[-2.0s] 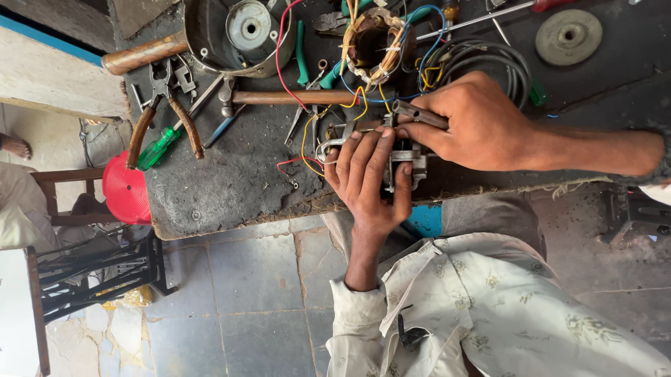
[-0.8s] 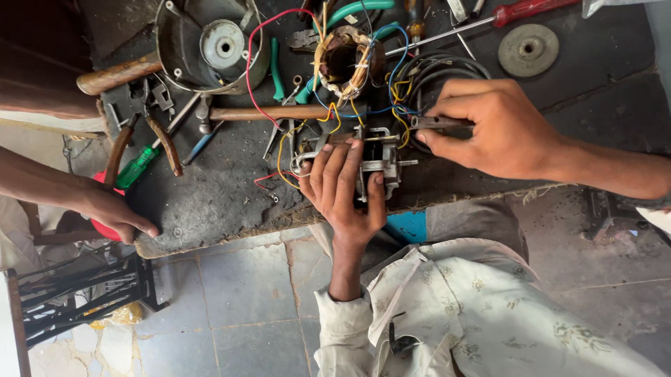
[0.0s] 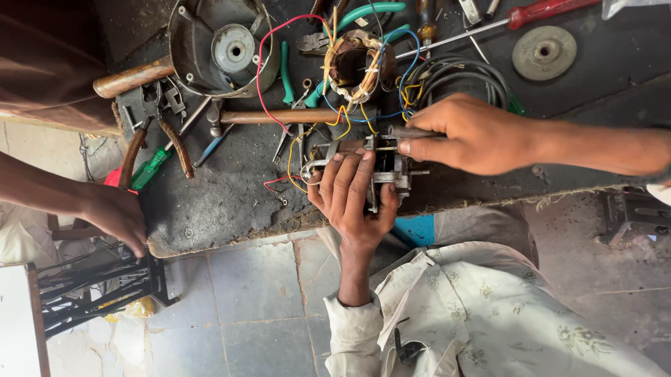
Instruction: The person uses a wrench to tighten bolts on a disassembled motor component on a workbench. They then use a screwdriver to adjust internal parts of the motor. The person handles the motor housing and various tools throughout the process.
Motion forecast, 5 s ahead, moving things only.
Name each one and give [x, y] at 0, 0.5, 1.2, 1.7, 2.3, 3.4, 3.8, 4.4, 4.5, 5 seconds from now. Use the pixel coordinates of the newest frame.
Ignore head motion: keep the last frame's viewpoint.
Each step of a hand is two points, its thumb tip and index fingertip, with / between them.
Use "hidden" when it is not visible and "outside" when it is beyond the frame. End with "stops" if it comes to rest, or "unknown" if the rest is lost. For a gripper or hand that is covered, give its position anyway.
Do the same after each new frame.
electric motor with metal frame: [363, 173] [363, 173] [357, 166] [356, 164] [357, 162] [350, 152] stops
tubular steel socket wrench: [417, 133] [425, 132] [558, 140] [480, 91] [527, 104] [441, 110] stops
long thin motor bolt: [386, 149] [393, 152] [504, 126] [467, 90] [434, 120] stops
left hand: [386, 179]/[368, 153] [391, 181]/[373, 156] [383, 169]/[361, 142] [380, 171]/[357, 146] [380, 171]/[357, 146] [331, 143]/[327, 113] stops
right hand: [407, 157]/[421, 153] [411, 160]/[413, 157] [542, 146]/[546, 132] [473, 111]/[472, 76] [523, 126]/[507, 92] [557, 40]/[543, 26] [529, 53]/[516, 37] [532, 17]/[523, 1] [534, 12]/outside [487, 82]/[476, 65]

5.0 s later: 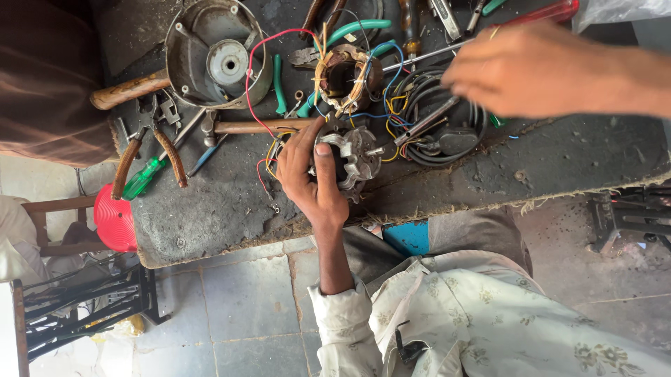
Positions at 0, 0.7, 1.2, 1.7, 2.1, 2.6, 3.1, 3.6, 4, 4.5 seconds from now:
tubular steel socket wrench: [427, 120] [417, 128] [402, 184] [385, 181] [387, 186] [399, 180] [393, 182] [380, 185] [404, 166] [396, 186]
left hand: [324, 146]/[319, 121] [323, 142]/[318, 119] [324, 146]/[317, 123] [322, 147]/[318, 123] [321, 149]/[316, 124] [334, 154]/[326, 127] [325, 152]/[320, 127] [320, 145]/[315, 122] [335, 157]/[324, 125] [327, 166]/[325, 126]
right hand: [471, 95]/[459, 80] [433, 131]/[436, 114] [412, 185]/[411, 174] [391, 193]/[393, 179] [391, 197]/[393, 179] [391, 183]/[395, 177] [390, 190]/[398, 183] [386, 197]/[392, 177] [405, 168]/[403, 148] [370, 182]/[352, 129]

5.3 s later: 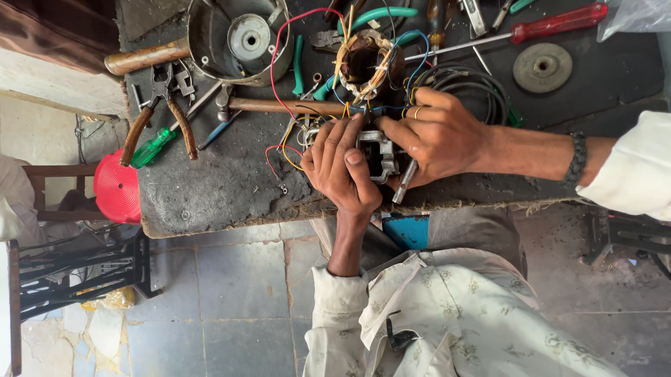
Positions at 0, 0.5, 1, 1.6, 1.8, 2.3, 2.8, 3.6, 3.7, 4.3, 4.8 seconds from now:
tubular steel socket wrench: [406, 179] [418, 167] [417, 175] [422, 176] [425, 178] [418, 178] [432, 175] [424, 179] stops
small green screwdriver: [512, 114] [512, 114] [512, 114] [512, 114] [512, 114] [512, 114] [512, 114] [516, 101] [517, 75] [468, 97] [446, 99]
left hand: [350, 150]/[355, 115] [346, 152]/[345, 115] [356, 159]/[351, 117] [358, 159]/[351, 118] [358, 159]/[351, 118] [351, 161]/[343, 120] [412, 184]/[405, 164] [407, 180]/[405, 169] stops
right hand: [385, 189]/[386, 122] [425, 185]/[422, 150] [420, 179]/[418, 169] [414, 182]/[416, 169] [415, 176]/[414, 173] [405, 174]/[408, 174] [427, 164]/[431, 155] [517, 116]/[526, 89] [537, 91]/[550, 73] [473, 78]/[464, 72] [448, 75]/[439, 82]

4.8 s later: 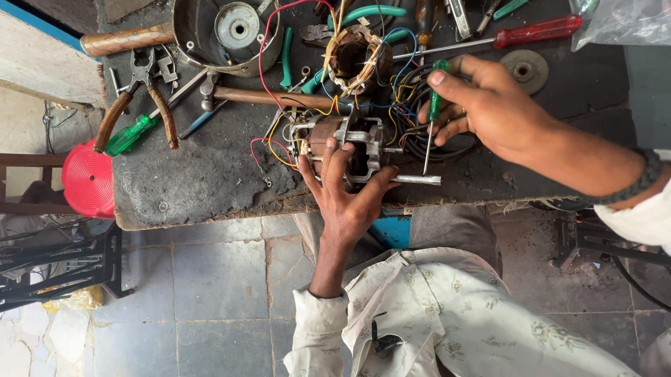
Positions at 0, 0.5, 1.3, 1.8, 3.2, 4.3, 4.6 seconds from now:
tubular steel socket wrench: [409, 179] [409, 179] [397, 174] [379, 174] [411, 163] stops
small green screwdriver: [434, 103] [418, 138] [420, 136] [407, 185] [431, 187] [437, 153] [423, 138]
left hand: [392, 179]/[390, 169] [392, 179]/[390, 170] [373, 177]/[378, 125] [373, 182]/[375, 131] [394, 168]/[390, 157] [390, 168]/[389, 160] [397, 170]/[389, 159]
right hand: [437, 79]/[428, 85] [414, 119]/[409, 125] [396, 155]/[423, 161] [394, 202]/[414, 196] [428, 217]/[429, 149] [434, 173]/[432, 137] [437, 153]/[414, 138]

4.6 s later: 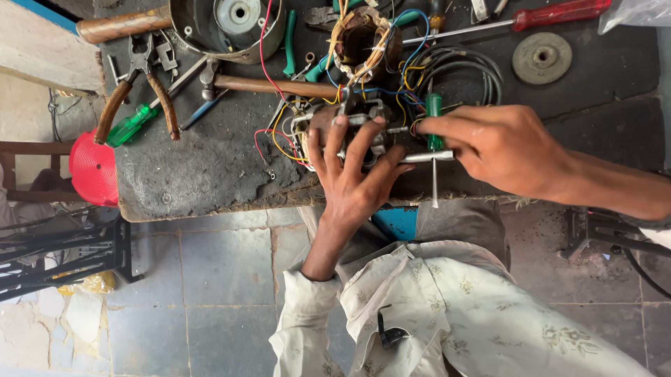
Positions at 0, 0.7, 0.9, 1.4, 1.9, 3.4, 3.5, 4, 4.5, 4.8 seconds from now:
tubular steel socket wrench: [421, 157] [418, 159] [418, 159] [418, 159] [415, 154] [412, 172] [412, 168] [408, 173] stops
small green screwdriver: [434, 128] [442, 179] [456, 160] [430, 125] [426, 126] [434, 137] [434, 133] [426, 158] [423, 217] [443, 253]
left hand: [405, 161]/[398, 150] [400, 158]/[396, 149] [402, 159]/[394, 153] [404, 159]/[395, 149] [406, 157]/[394, 148] [382, 177]/[364, 145] [381, 177]/[364, 146] [377, 177]/[363, 145] [375, 171]/[395, 151] [381, 172]/[393, 154]
right hand: [449, 144]/[425, 127] [445, 215]/[448, 187] [454, 181]/[469, 174] [424, 150]/[416, 108] [438, 148]/[429, 118] [426, 167]/[419, 169] [423, 165]/[418, 165] [412, 180]/[409, 172] [410, 184]/[399, 176] [407, 225]/[401, 197]

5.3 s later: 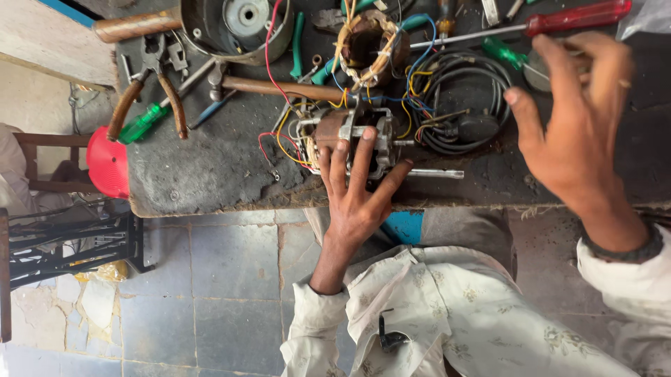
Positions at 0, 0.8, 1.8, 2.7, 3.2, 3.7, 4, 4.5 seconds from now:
tubular steel socket wrench: [430, 173] [431, 171] [421, 178] [423, 170] [416, 174] [425, 169] [425, 170] [414, 169]
left hand: [386, 176]/[407, 163] [386, 174]/[407, 159] [396, 177]/[357, 174] [387, 173]/[372, 152] stops
right hand: [517, 94]/[541, 66] [444, 178]/[439, 161] [439, 176]/[437, 176] [426, 178]/[424, 165] [420, 172]/[419, 159] [422, 178]/[423, 165] [421, 175]/[419, 162] [423, 169]/[422, 154]

